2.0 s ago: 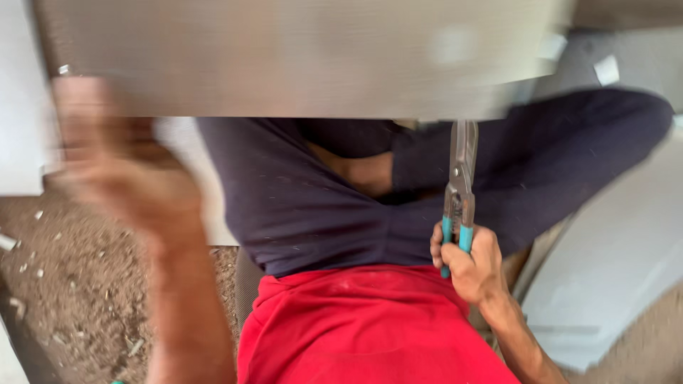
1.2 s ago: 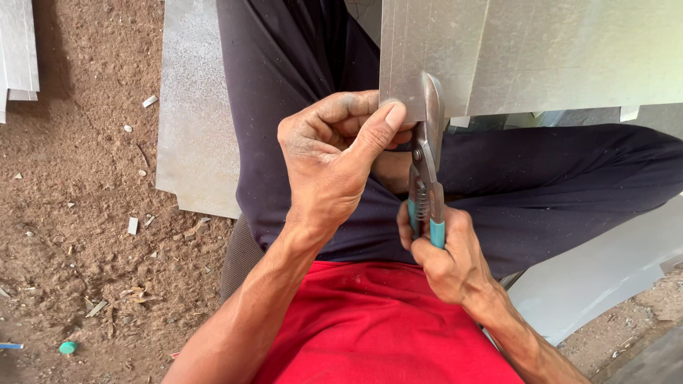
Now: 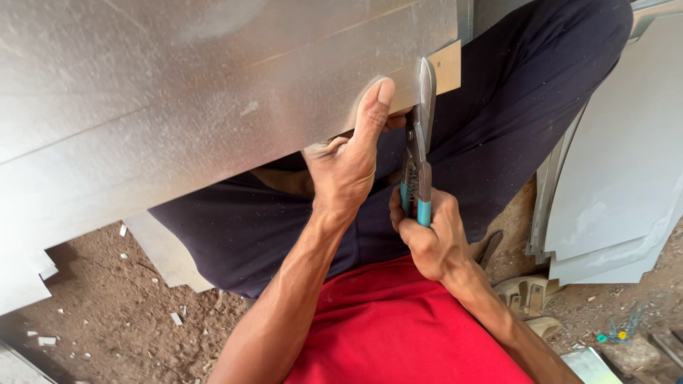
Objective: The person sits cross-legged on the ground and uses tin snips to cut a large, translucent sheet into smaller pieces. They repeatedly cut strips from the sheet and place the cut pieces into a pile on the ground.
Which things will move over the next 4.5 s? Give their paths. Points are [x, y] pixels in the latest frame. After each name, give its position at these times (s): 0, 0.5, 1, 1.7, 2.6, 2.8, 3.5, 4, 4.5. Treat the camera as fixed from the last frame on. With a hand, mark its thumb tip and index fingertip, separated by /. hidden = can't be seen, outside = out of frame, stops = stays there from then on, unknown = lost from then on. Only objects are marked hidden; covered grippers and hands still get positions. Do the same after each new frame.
tin snips with teal handles: [418, 155] [434, 162] [369, 192] [309, 174] [403, 158] [406, 152] [447, 168] [383, 171] [320, 164]
large thin metal sheet: [208, 96] [75, 149] [123, 113] [109, 106] [156, 114] [162, 115] [119, 138] [177, 115] [169, 103]
left hand: [383, 102]/[384, 87] [340, 124]/[321, 102] [139, 184]/[160, 169] [192, 170]/[198, 153] [355, 107]/[355, 89] [356, 113]/[357, 97] [377, 98]/[375, 106] [186, 142]/[201, 126] [222, 144]/[228, 136]
right hand: [407, 226]/[397, 218] [429, 227]/[418, 219] [388, 251]/[374, 241] [339, 244]/[323, 223] [401, 242]/[380, 193] [405, 237]/[386, 193] [430, 228]/[419, 222] [406, 238]/[386, 220] [347, 243]/[320, 206]

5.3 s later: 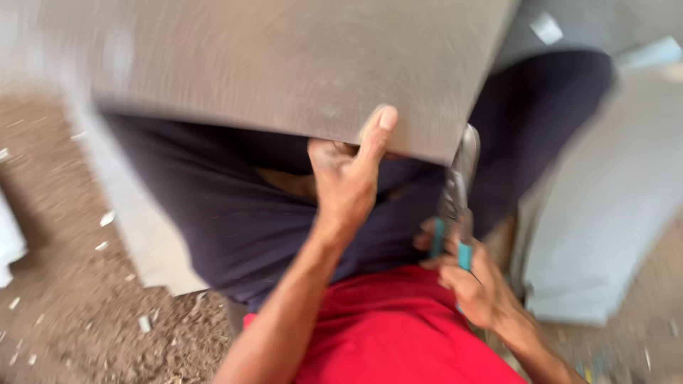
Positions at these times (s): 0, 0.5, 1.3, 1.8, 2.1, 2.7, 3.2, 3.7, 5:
tin snips with teal handles: [457, 201] [459, 181] [486, 199] [341, 251] [245, 280] [389, 174] [355, 176] [344, 166] [431, 167]
large thin metal sheet: [267, 62] [285, 79] [230, 62] [182, 135] outside outside stops
large thin metal sheet: hidden hidden hidden hidden outside outside outside [327, 27] [251, 71]
left hand: [377, 111]/[370, 130] [451, 126]/[447, 113] [471, 108]/[447, 103] outside outside [198, 55]/[181, 43] [242, 127]/[252, 115] [252, 128]/[259, 120] [414, 116]/[409, 100]
right hand: [446, 269]/[424, 220] [435, 251]/[420, 207] [467, 250]/[452, 240] [363, 301]/[336, 290] [293, 323]/[284, 318] [396, 235]/[384, 227] [383, 258]/[357, 231] [363, 243]/[338, 205] [418, 241]/[402, 209]

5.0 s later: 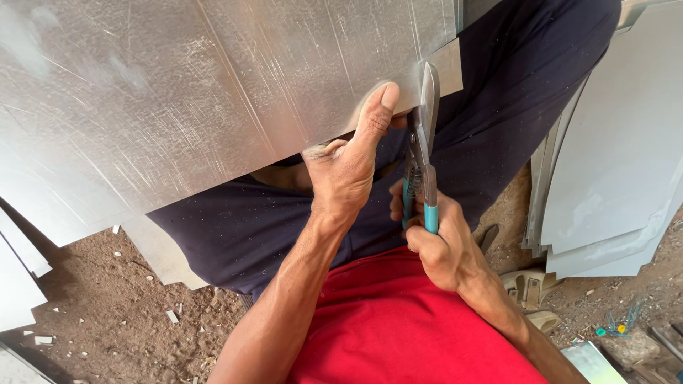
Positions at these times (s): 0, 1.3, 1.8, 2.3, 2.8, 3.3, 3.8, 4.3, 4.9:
tin snips with teal handles: [422, 155] [354, 177] [351, 164] [430, 181] [425, 149] [439, 150] [440, 167] [351, 164] [329, 153]
large thin metal sheet: [213, 91] [340, 45] [333, 51] [223, 58] [229, 79] [222, 70] [191, 73] [318, 27] [288, 46]
left hand: [390, 107]/[385, 90] [254, 142]/[261, 130] [253, 133]/[261, 133] [319, 88]/[334, 109] [403, 93]/[400, 80] [394, 82]/[392, 88] [104, 142]/[103, 135] [224, 133]/[233, 118] [213, 116]/[225, 119]
right hand: [417, 234]/[398, 202] [375, 254]/[347, 215] [366, 235]/[360, 229] [420, 242]/[399, 204] [412, 228]/[396, 185] [444, 195]/[444, 192] [440, 216]/[434, 216] [371, 241]/[342, 208] [348, 219]/[345, 217]

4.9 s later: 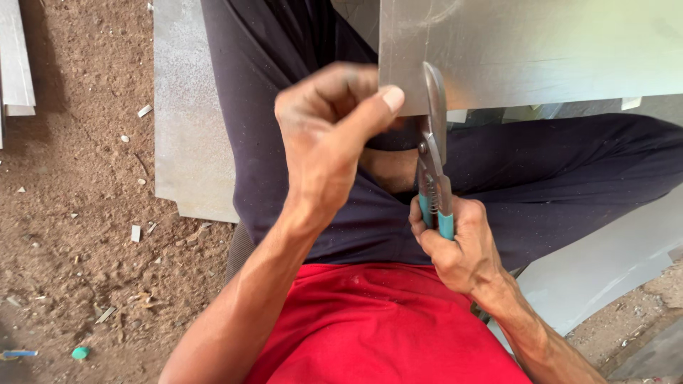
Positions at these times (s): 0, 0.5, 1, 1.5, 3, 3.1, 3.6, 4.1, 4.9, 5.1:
tin snips with teal handles: [433, 160] [493, 206] [497, 180] [494, 187] [435, 165] [438, 162] [486, 205] [505, 176] [502, 193] [516, 174]
large thin metal sheet: [528, 53] [394, 18] [347, 37] [354, 20] [539, 59] [540, 59] [445, 40] [354, 30] outside outside
left hand: [392, 80]/[392, 87] [448, 81]/[434, 118] [509, 121]/[508, 109] [516, 120]/[504, 112] [406, 108]/[408, 103] [403, 110]/[405, 107] [449, 63]/[442, 96] [519, 122]/[517, 106] [495, 96]/[483, 73] [374, 20]/outside
right hand: [427, 230]/[419, 226] [475, 264]/[452, 220] [465, 250]/[453, 204] [493, 232]/[488, 224] [430, 241]/[414, 217] [431, 232]/[420, 226] [479, 272]/[451, 227] [468, 246]/[457, 201] [469, 247]/[458, 236] [476, 243]/[461, 219]

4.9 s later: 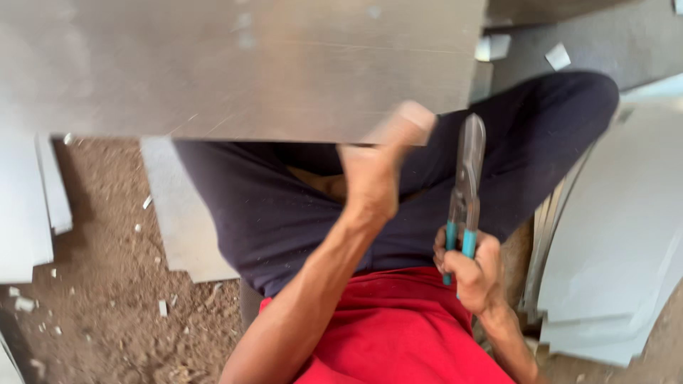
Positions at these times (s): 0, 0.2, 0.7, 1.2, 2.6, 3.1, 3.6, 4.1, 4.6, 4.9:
tin snips with teal handles: [465, 197] [457, 177] [303, 240] [403, 186] [382, 170] [394, 169] [437, 182] [441, 171] [469, 188] [443, 204]
large thin metal sheet: [245, 66] [299, 65] outside [55, 170] stops
large thin metal sheet: hidden hidden outside outside [389, 57] [404, 60] [278, 79] [297, 81] [262, 87] [299, 82]
left hand: [400, 119]/[392, 103] [275, 93]/[266, 81] outside unknown
right hand: [448, 256]/[438, 247] [442, 249]/[425, 230] [348, 291]/[335, 287] [414, 249]/[400, 235] [391, 237]/[369, 201] [400, 228]/[398, 225] [425, 252]/[407, 209] [422, 235]/[413, 227] [446, 238]/[441, 234] [433, 251]/[426, 251]

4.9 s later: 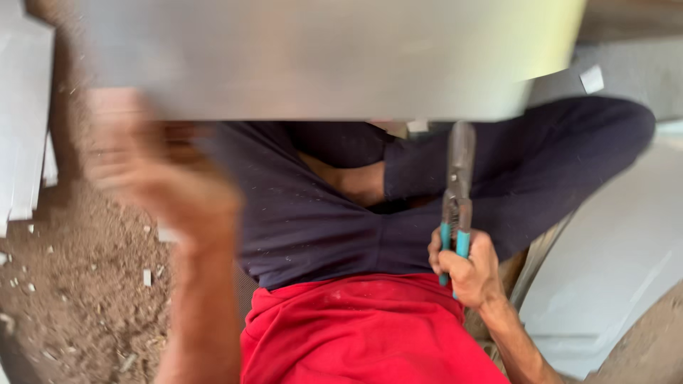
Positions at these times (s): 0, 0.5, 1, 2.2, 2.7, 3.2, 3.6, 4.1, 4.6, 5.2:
tin snips with teal handles: [457, 203] [381, 161] [385, 156] [466, 163] [458, 167] [406, 179] [368, 144] [377, 147] [462, 182] [465, 156]
large thin metal sheet: [326, 59] [453, 32] [453, 42] [308, 49] [255, 29] [439, 21] [440, 23] [442, 27] [285, 36] [310, 49]
left hand: [182, 98]/[195, 68] [314, 104]/[323, 94] [306, 47]/[313, 69] [473, 98]/[470, 92] [365, 107]/[367, 95] [306, 95]/[319, 101] [305, 93]/[309, 83] outside/[287, 40] [437, 92]/[435, 88] [467, 103]/[462, 94]
right hand: [444, 250]/[434, 248] [387, 233]/[367, 190] [385, 216]/[383, 217] [439, 218]/[431, 215] [446, 229]/[439, 224] [413, 246]/[392, 219] [371, 219]/[351, 183] [384, 206]/[377, 204] [442, 239]/[424, 197] [441, 218]/[431, 211]

